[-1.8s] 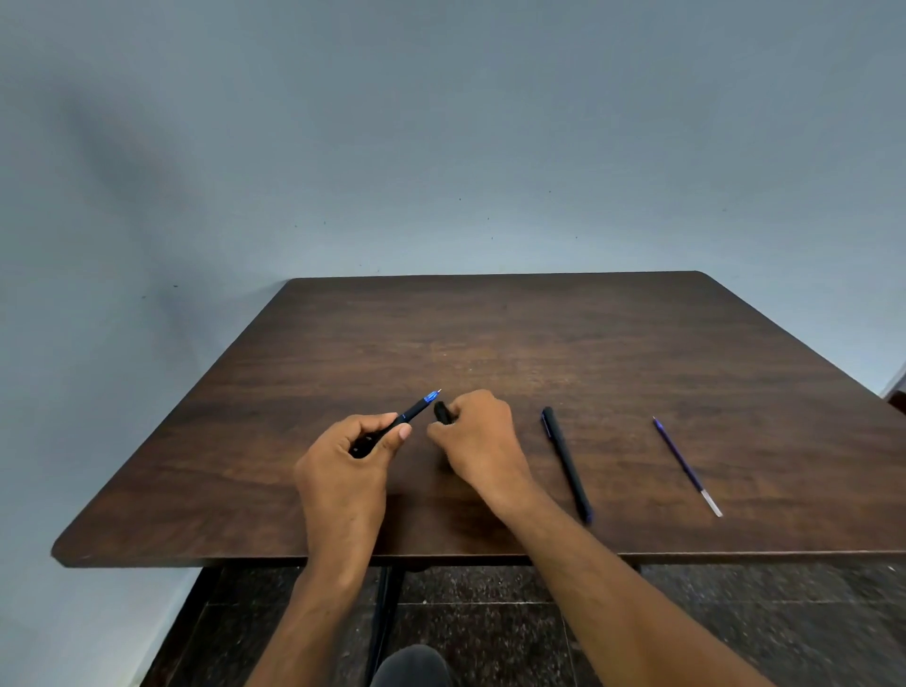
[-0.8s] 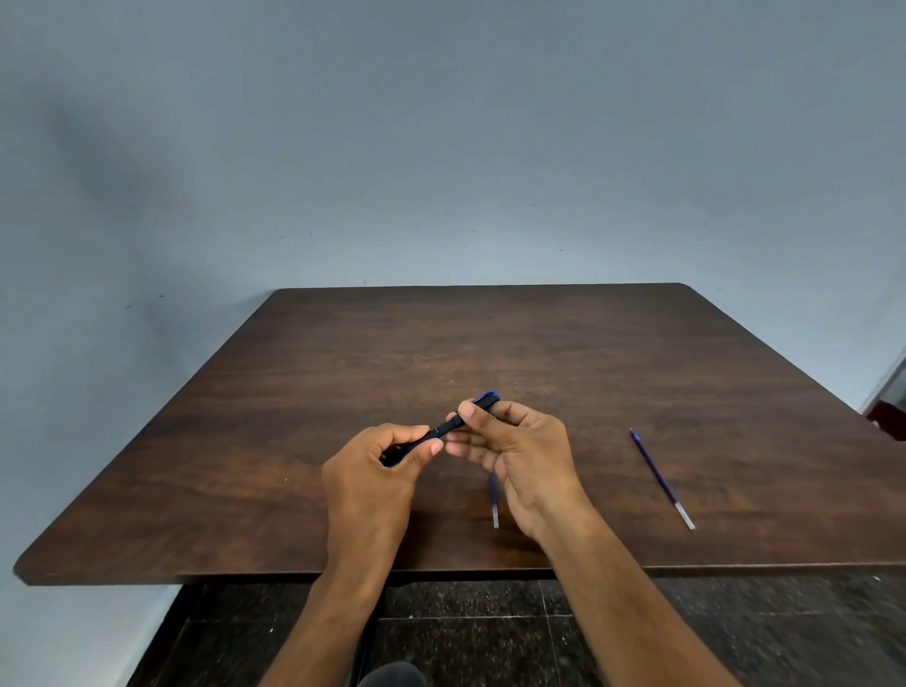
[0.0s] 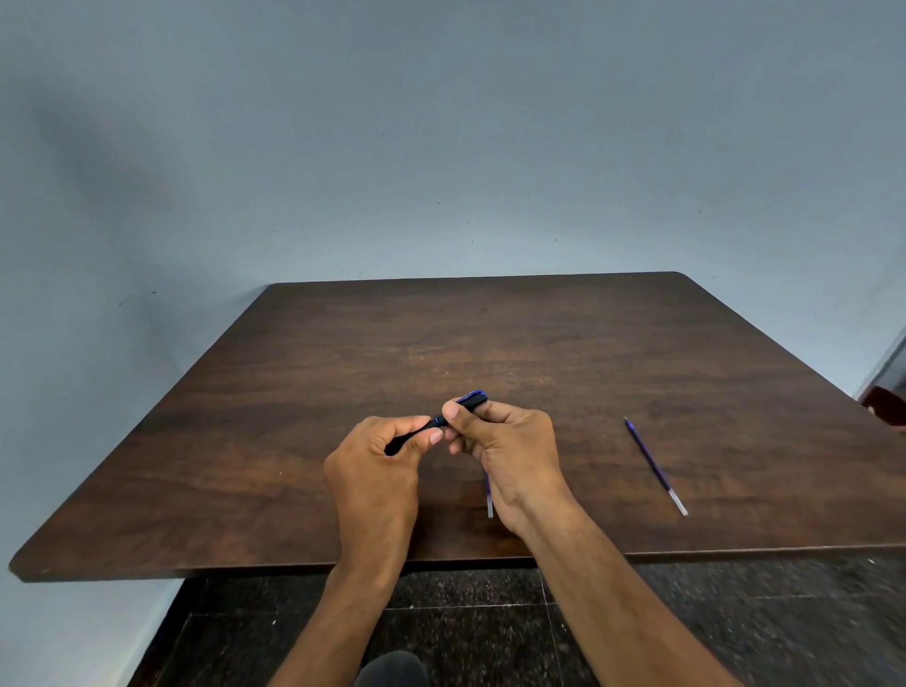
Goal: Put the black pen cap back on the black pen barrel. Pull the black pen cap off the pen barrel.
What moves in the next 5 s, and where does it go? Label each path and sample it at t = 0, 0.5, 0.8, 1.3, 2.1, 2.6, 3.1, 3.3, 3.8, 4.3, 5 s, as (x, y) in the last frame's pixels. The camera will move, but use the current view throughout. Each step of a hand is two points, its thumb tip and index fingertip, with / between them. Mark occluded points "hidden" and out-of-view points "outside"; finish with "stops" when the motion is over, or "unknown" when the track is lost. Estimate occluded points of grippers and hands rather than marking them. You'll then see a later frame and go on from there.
black pen barrel: (419, 432) (422, 433) (421, 431) (411, 457) (349, 487) (344, 497) (350, 489) stops
black pen cap: (469, 404) (467, 408) (467, 399) (425, 403) (358, 429) (362, 433) stops
black pen barrel: (544, 481) (544, 481) (544, 481) (544, 481) (544, 481) (544, 481) (544, 481) (542, 479) (559, 478) (551, 460) (566, 454)
black pen cap: (520, 423) (520, 423) (520, 423) (520, 423) (520, 423) (520, 423) (520, 423) (522, 423) (518, 403) (509, 401) (522, 389)
left hand: (438, 431)/(431, 413) (442, 435)/(434, 417) (441, 429)/(434, 414) (427, 443)/(420, 448) (369, 444)/(350, 458) (373, 443)/(344, 469) (464, 421)/(452, 428) (495, 427)/(486, 433) (504, 419)/(505, 420) (522, 408)/(522, 410) (529, 396)/(528, 400)
right hand: (444, 410)/(440, 416) (444, 412)/(441, 420) (443, 405)/(441, 413) (413, 415)/(415, 424) (379, 466)/(380, 468) (381, 469)/(382, 471) (521, 416)/(522, 428) (522, 433)/(551, 446) (519, 428)/(531, 446) (523, 419)/(519, 431) (532, 403)/(522, 438)

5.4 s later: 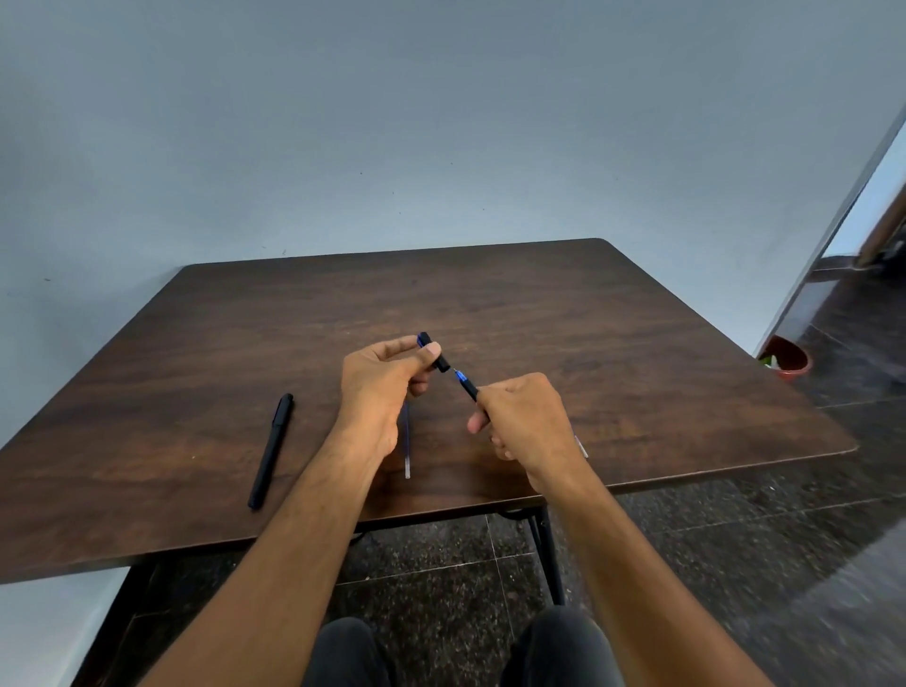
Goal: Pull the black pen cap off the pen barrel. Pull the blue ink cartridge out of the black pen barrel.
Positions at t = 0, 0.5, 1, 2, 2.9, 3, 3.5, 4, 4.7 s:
black pen barrel: (483, 408) (513, 437) (505, 438) (469, 424) (484, 424) stops
black pen cap: (433, 353) (456, 399) (447, 403) stops
black and blue pen tip section: (466, 384) (482, 380) (473, 373) (442, 369) (449, 360) stops
left hand: (439, 349)/(424, 346) (470, 390)/(450, 387) (458, 363)/(462, 367) (445, 362)/(450, 370) (454, 363)/(455, 358) (454, 362)/(449, 358) (454, 355)/(451, 353) (438, 361)/(452, 349) (445, 356)/(450, 349)
right hand: (486, 404)/(464, 426) (495, 406)/(480, 410) (484, 398)/(470, 399) (454, 392)/(447, 422) (458, 385)/(448, 387) (455, 385)/(445, 388) (455, 384)/(444, 384) (455, 385)/(442, 388) (457, 383)/(446, 376)

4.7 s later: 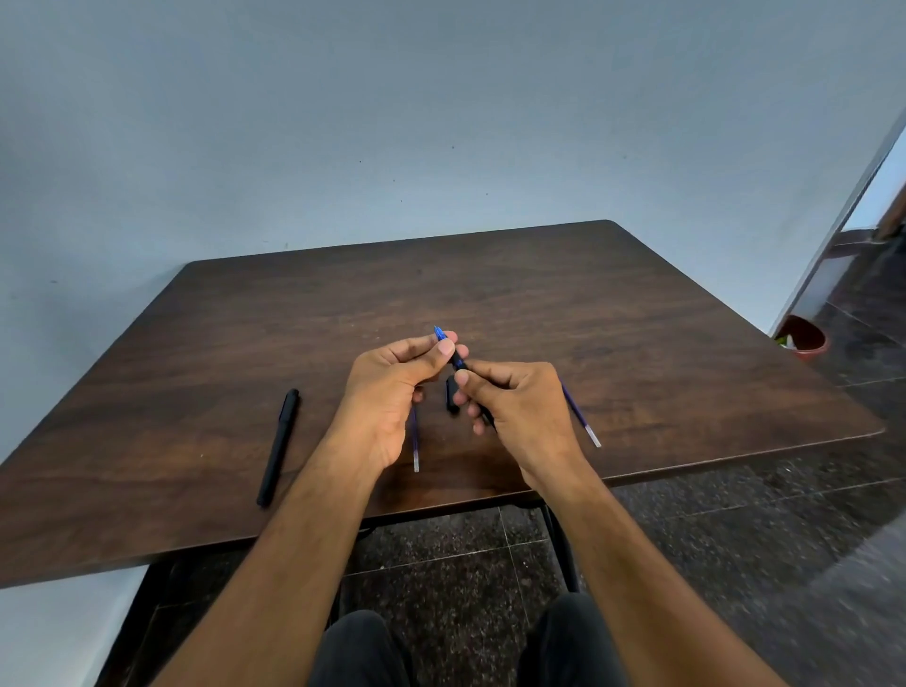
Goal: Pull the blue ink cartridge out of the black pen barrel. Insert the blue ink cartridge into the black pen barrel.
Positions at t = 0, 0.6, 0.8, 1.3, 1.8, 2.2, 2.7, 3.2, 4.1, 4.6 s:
black pen barrel: (486, 415) (489, 417) (490, 420) (506, 418) (511, 429) (511, 429) (496, 428) (468, 417) (478, 391) (505, 388)
black and blue pen tip section: (449, 347) (449, 345) (446, 342) (449, 320) (460, 396) (469, 415) (461, 423) stops
blue ink cartridge: hidden hidden hidden (470, 361) (489, 358) (494, 356) (498, 355) (507, 353) (578, 332) (593, 395)
left hand: (450, 347)/(455, 339) (454, 338)/(456, 339) (453, 331)/(451, 339) (455, 312)/(450, 320) (480, 392)/(462, 387) (486, 419)/(466, 413) (469, 389)/(457, 397) (498, 398)/(485, 374) (502, 391)/(502, 374) (529, 390)/(530, 372)
right hand: (464, 374)/(452, 367) (464, 378)/(460, 362) (464, 377)/(459, 363) (481, 375)/(474, 379) (494, 369)/(485, 386) (498, 372)/(493, 380) (493, 376)/(490, 383) (489, 368)/(489, 377) (585, 315)/(580, 326) (567, 375)/(579, 385)

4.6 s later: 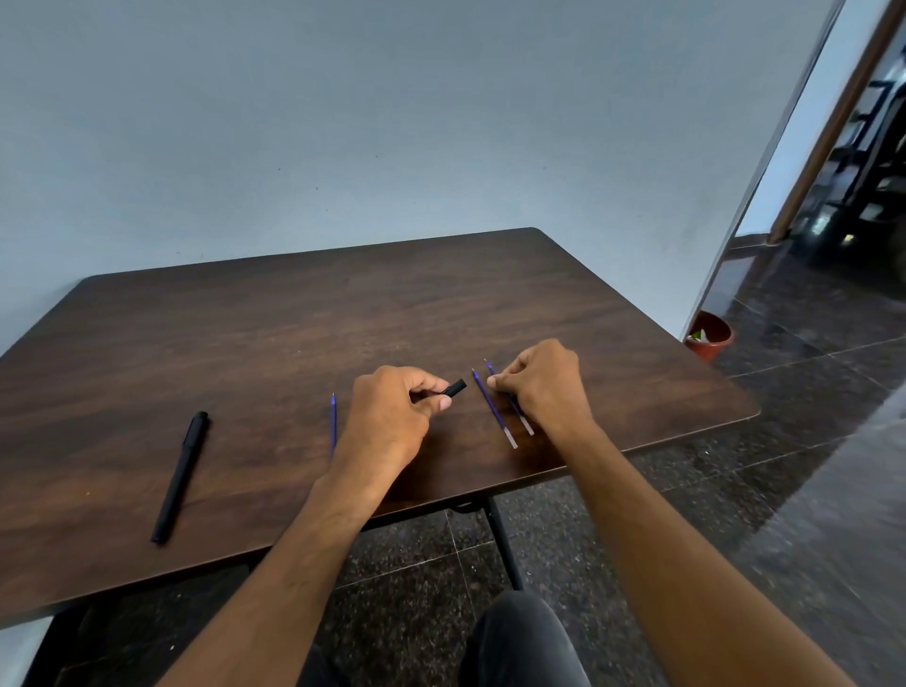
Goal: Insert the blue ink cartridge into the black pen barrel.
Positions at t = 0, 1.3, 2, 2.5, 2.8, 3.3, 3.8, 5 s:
black pen barrel: (425, 397) (412, 392) (278, 403) (271, 436) (273, 438) (271, 435) (279, 433) (291, 425)
blue ink cartridge: (333, 432) (333, 432) (333, 432) (333, 432) (273, 453) (283, 426) (308, 363) (272, 413)
left hand: (448, 397)/(448, 379) (430, 393)/(431, 376) (302, 395)/(303, 378) (295, 422)/(287, 408) (296, 423)/(290, 412) (292, 426)/(288, 408) (297, 425)/(300, 406) (310, 417)/(313, 399)
right hand: (488, 380)/(499, 389) (481, 377)/(497, 393) (370, 388)/(374, 398) (336, 415)/(347, 400) (324, 423)/(341, 414) (326, 400)/(350, 407) (372, 356)/(364, 368) (348, 388)/(349, 398)

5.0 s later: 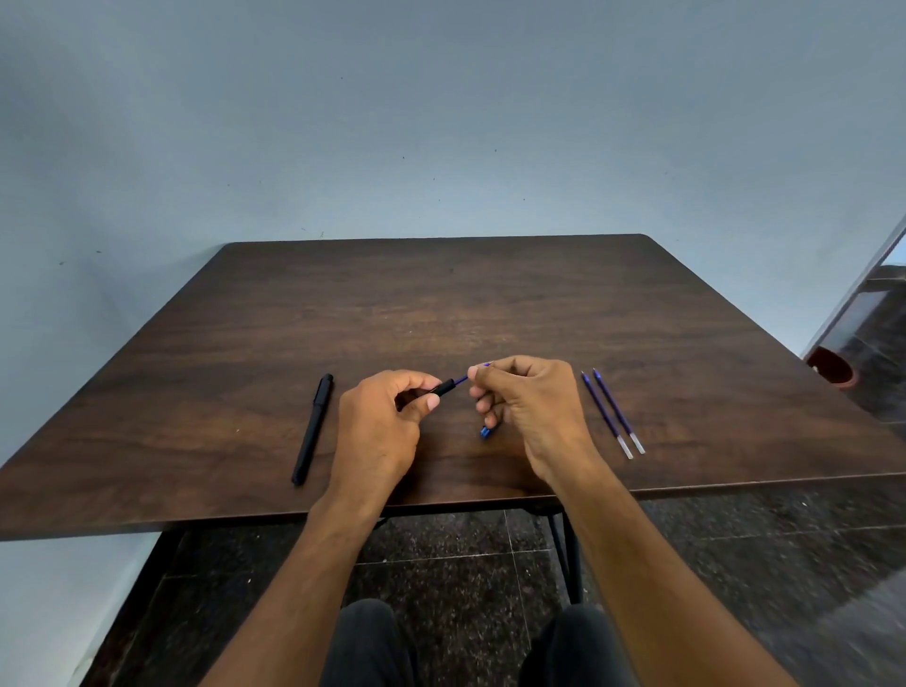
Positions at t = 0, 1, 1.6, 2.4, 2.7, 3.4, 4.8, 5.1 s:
black and blue pen tip section: (490, 426) (497, 426) (514, 376) (502, 376) (485, 386) stops
left hand: (432, 394)/(437, 377) (428, 399)/(438, 383) (431, 405)/(440, 388) stops
right hand: (471, 372)/(473, 381) (480, 411)/(502, 427) (523, 372)/(512, 379) (502, 376)/(494, 379) (484, 388)/(477, 392) (479, 371)/(478, 410) (474, 383)/(481, 390) (481, 393)/(481, 387)

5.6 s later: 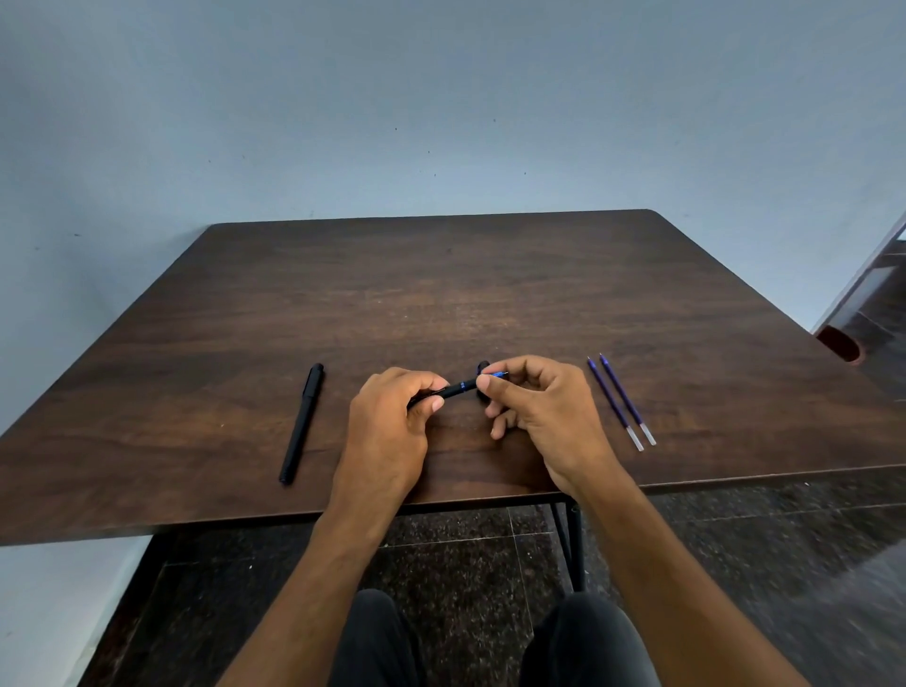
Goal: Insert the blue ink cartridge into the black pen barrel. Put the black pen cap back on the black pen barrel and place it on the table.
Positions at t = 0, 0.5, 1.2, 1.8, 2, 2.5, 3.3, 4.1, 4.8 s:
black pen barrel: (419, 398) (421, 398) (420, 399) (418, 403) (418, 401) (404, 396) (406, 397) (411, 396) (399, 394)
black pen cap: (483, 380) (483, 380) (483, 380) (483, 380) (483, 380) (483, 380) (507, 349) (483, 359) (460, 349)
black and blue pen tip section: (486, 380) (482, 381) (485, 380) (483, 384) (485, 382) (459, 365) (465, 369) hidden hidden
left hand: (433, 398)/(444, 383) (433, 399)/(444, 384) (435, 401)/(443, 384) (435, 404)/(445, 386) (437, 403)/(445, 383) (419, 390)/(423, 370) (425, 394)/(427, 374) (432, 388)/(438, 366) (417, 386)/(422, 365)
right hand: (480, 379)/(483, 380) (484, 376)/(488, 382) (474, 378)/(483, 370) (477, 381)/(480, 383) (478, 375)/(482, 389) (483, 363)/(496, 376) (506, 345)/(503, 347) (482, 352)/(470, 363) (427, 369)/(430, 377)

